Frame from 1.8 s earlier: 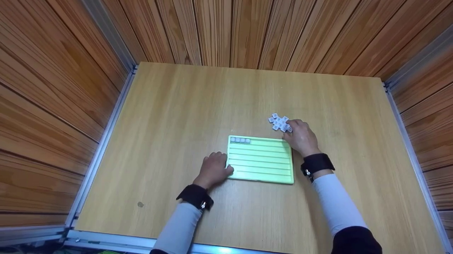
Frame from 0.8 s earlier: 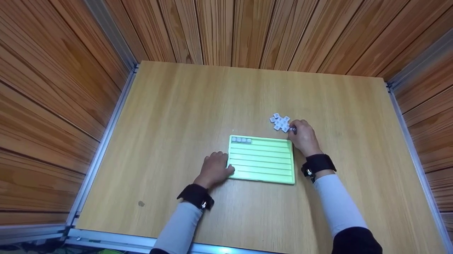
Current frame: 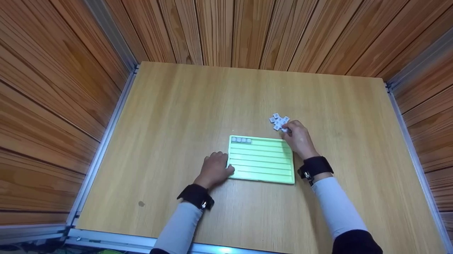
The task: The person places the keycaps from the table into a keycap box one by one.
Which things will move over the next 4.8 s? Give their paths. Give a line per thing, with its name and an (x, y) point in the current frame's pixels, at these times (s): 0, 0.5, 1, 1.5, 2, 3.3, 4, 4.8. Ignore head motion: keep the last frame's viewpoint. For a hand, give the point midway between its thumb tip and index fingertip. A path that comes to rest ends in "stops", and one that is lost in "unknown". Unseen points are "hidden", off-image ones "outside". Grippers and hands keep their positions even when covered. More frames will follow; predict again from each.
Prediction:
small white keycap: (285, 130) (278, 131) (272, 134) (267, 135) (263, 138) (254, 141) stops
right hand: (286, 131) (279, 133) (273, 135) (269, 136) (263, 139) (256, 143) (256, 143) (269, 138)

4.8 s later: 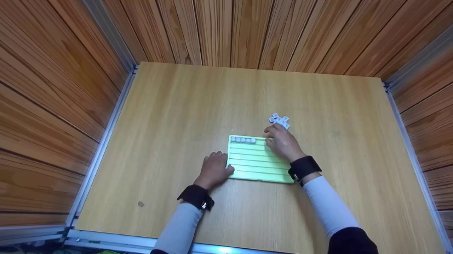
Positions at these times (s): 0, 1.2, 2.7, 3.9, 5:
small white keycap: hidden (284, 129) (285, 130) (281, 130) (266, 138)
right hand: (268, 137) (282, 132) (288, 134) (281, 131) (268, 139)

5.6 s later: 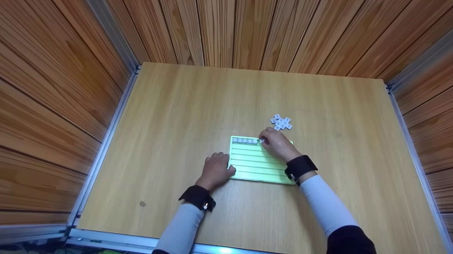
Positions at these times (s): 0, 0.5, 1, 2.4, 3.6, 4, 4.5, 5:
right hand: (264, 142) (263, 143) (263, 143) (271, 137) (290, 132) (292, 134) (292, 133) (290, 131)

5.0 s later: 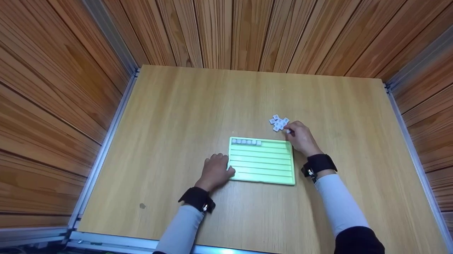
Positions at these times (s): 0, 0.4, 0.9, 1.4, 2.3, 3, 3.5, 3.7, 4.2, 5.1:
small white keycap: (288, 131) (285, 132) (283, 133) (280, 135) (274, 138) (266, 142) stops
right hand: (289, 131) (286, 132) (284, 135) (281, 137) (276, 139) (267, 143) stops

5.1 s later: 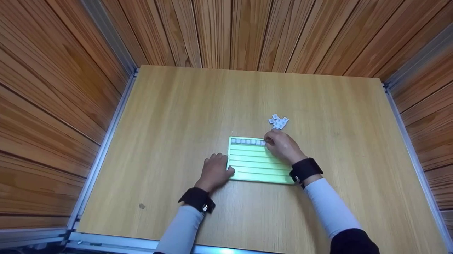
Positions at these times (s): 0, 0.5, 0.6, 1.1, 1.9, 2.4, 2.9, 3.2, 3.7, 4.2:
right hand: (268, 143) (275, 139) (276, 138) (281, 135) (283, 131) (282, 130) (284, 133) stops

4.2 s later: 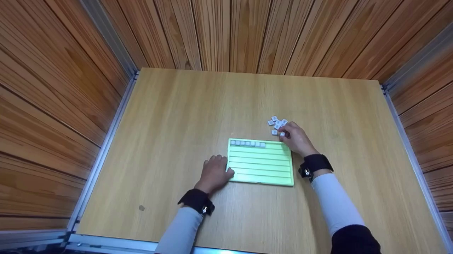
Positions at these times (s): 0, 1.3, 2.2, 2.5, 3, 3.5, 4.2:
small white keycap: (282, 134) (275, 139) (268, 144) stops
right hand: (283, 136) (277, 140) (271, 146) (270, 146) (270, 146) (279, 138) (276, 135)

